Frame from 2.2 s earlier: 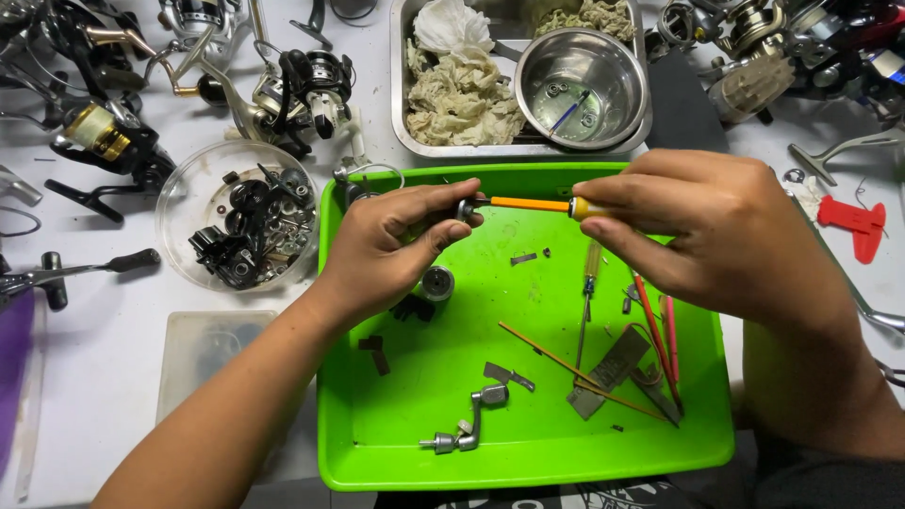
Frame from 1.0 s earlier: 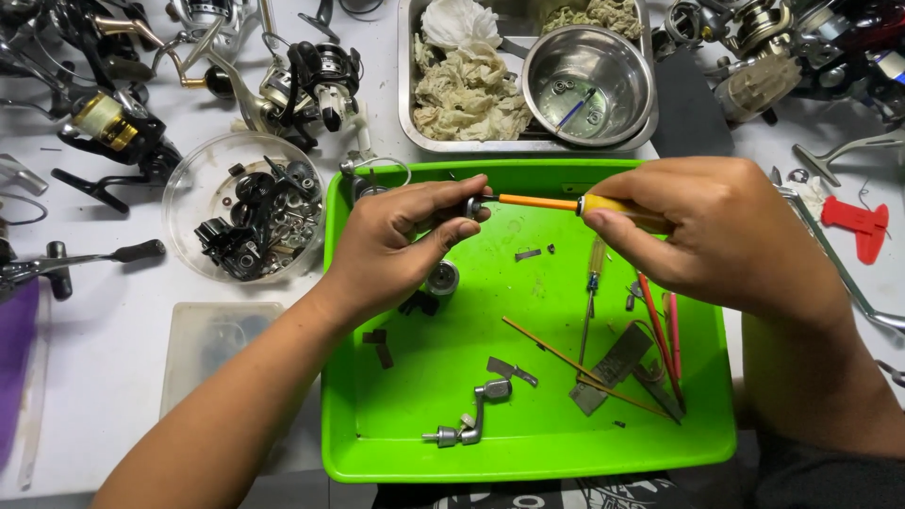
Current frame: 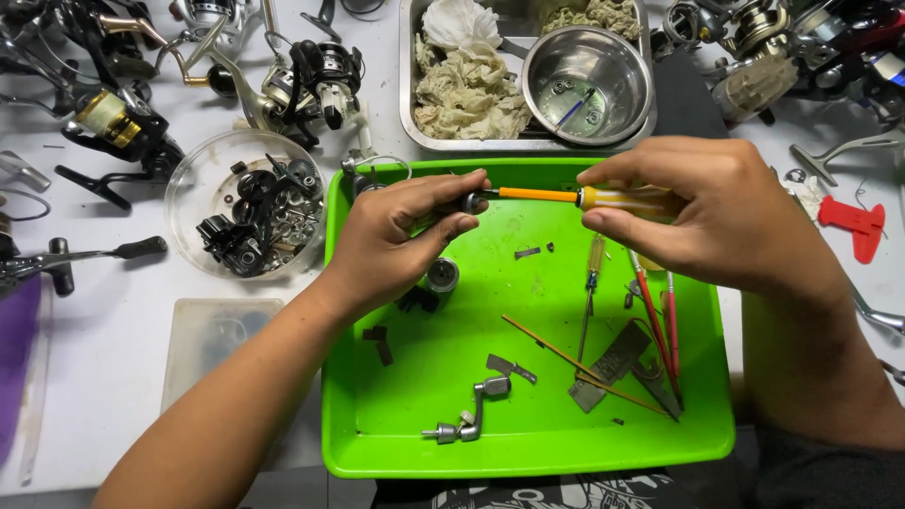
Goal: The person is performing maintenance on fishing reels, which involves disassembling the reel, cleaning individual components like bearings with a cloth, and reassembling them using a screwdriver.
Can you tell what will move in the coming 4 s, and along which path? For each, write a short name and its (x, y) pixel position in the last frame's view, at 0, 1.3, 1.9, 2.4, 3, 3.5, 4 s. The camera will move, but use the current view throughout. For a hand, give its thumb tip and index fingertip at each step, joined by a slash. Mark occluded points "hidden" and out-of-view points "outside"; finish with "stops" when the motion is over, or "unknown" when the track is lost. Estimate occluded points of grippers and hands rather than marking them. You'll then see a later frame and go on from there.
right hand: (588, 221)/(585, 187) (592, 210)/(595, 193) (601, 220)/(586, 155) (603, 203)/(584, 185) (593, 225)/(586, 185) (604, 211)/(586, 180) (596, 224)/(578, 198)

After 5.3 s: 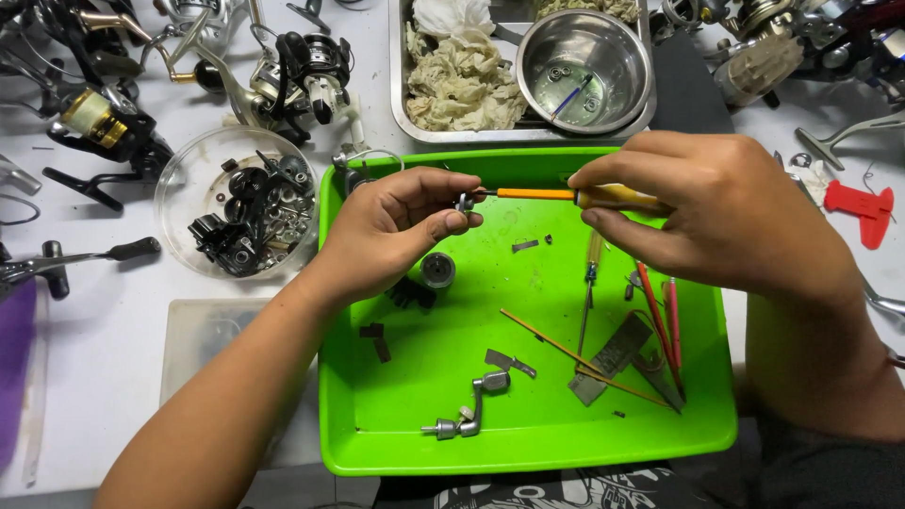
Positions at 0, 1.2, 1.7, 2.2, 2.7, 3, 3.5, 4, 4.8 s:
yellow screwdriver with orange shaft: (585, 197) (580, 216) (578, 219) (580, 222) (579, 214) (580, 220) (574, 215) (578, 216) (581, 221)
right hand: (586, 214)/(581, 195) (582, 235)/(578, 213) (585, 239)/(570, 214) (584, 236)/(575, 234) (583, 239)/(570, 201) (577, 239)/(573, 214) (567, 221)/(566, 199) (576, 227)/(584, 210) (583, 233)/(590, 219)

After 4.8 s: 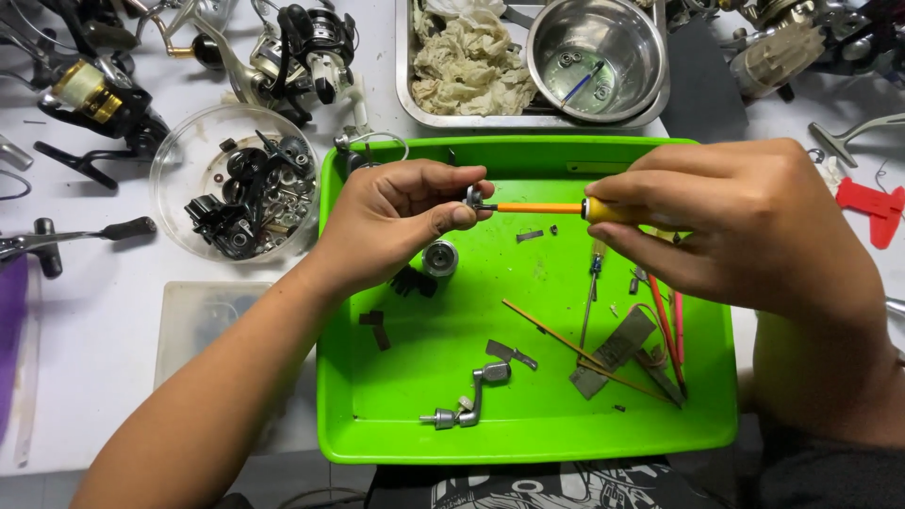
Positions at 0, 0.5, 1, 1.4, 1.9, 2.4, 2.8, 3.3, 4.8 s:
right hand: (594, 221)/(602, 207) (595, 220)/(603, 200) (604, 230)/(588, 175) (602, 238)/(593, 176) (598, 213)/(600, 203) (598, 216)/(588, 173) (600, 215)/(591, 176) (607, 223)/(595, 170) (620, 214)/(591, 174)

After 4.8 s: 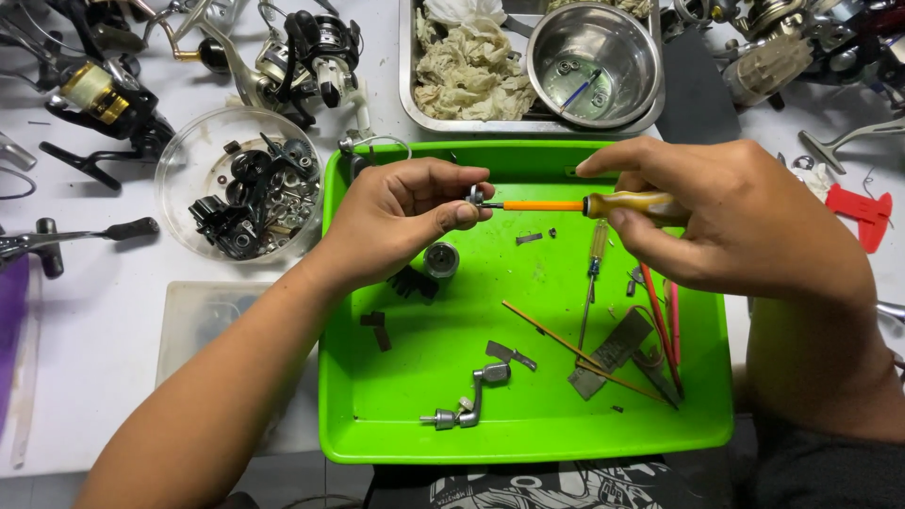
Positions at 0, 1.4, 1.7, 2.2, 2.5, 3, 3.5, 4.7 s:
yellow screwdriver with orange shaft: (594, 206) (623, 196) (788, 97) (748, 207) (741, 207) (723, 208) stops
round black bearing housing: (474, 195) (481, 224) (468, 201) (471, 191) (479, 194) (482, 214) (486, 205) (479, 195)
small round metal cover disc: (478, 195) (486, 224) (476, 201) (477, 190) (486, 194) (487, 214) (525, 196) (538, 296)
left hand: (472, 215)/(484, 179) (482, 241)/(497, 213) (473, 219)/(487, 191) (469, 210)/(483, 176) (475, 216)/(488, 175) (483, 229)/(496, 198) (481, 223)/(492, 187) (474, 215)/(486, 178)
right hand: (618, 219)/(590, 180) (640, 212)/(609, 187) (773, 115)/(773, 62) (736, 219)/(751, 181) (700, 186)/(707, 162) (496, 219)/(498, 204) (525, 199)/(530, 192) (558, 237)/(561, 230)

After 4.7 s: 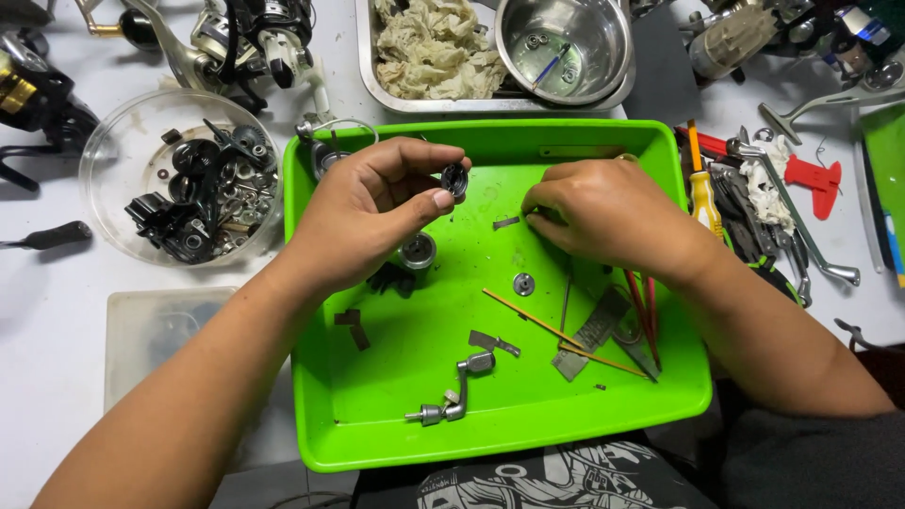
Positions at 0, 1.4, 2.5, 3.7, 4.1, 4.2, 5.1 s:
round black bearing housing: (454, 180) (477, 217) (471, 206) stops
tiny black reel part: (526, 215) (491, 209) hidden hidden hidden hidden hidden
left hand: (450, 200)/(460, 160) (462, 226)/(486, 182) (469, 225)/(475, 154) (465, 223)/(468, 144) stops
right hand: (535, 220)/(536, 212) (495, 219)/(489, 201) (481, 211)/(484, 203) (483, 212)/(481, 204) (482, 207)/(479, 202) (482, 207)/(479, 204) (478, 235)/(473, 208)

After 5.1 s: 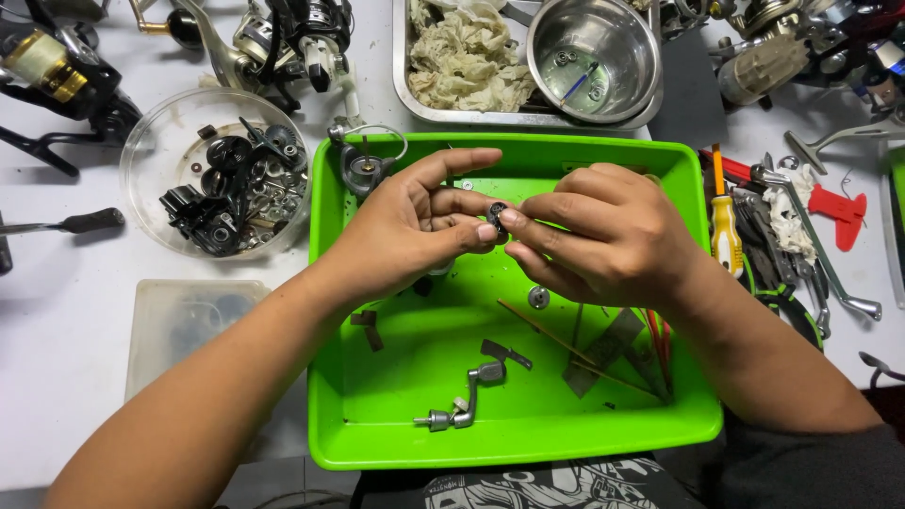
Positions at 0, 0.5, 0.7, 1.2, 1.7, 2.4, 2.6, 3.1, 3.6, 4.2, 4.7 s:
round black bearing housing: (498, 219) (497, 210) (495, 204) (496, 210) (466, 164) (481, 183) (487, 190) (485, 188) (487, 192) (516, 259) (517, 265)
small round metal cover disc: (539, 297) (539, 297) (539, 297) (539, 297) (539, 297) (539, 297) (539, 300) (542, 289) (564, 276) (555, 240) (545, 239)
left hand: (492, 235)/(500, 158) (491, 227)/(494, 152) (489, 224)/(490, 148) (492, 230)/(498, 152) (463, 183)/(460, 118) (476, 204)/(482, 144) (483, 212)/(487, 149) (480, 209)/(485, 151) (485, 213)/(490, 153) (509, 276)/(539, 242) (511, 280)/(542, 248)
right hand: (506, 249)/(503, 223) (509, 233)/(506, 213) (509, 231)/(504, 211) (522, 219)/(504, 209) (522, 208)/(523, 205) (552, 301)/(544, 285) (548, 314)/(547, 297) (545, 295)/(549, 284) (567, 280)/(563, 272) (567, 238)/(551, 233) (553, 233)/(545, 241)

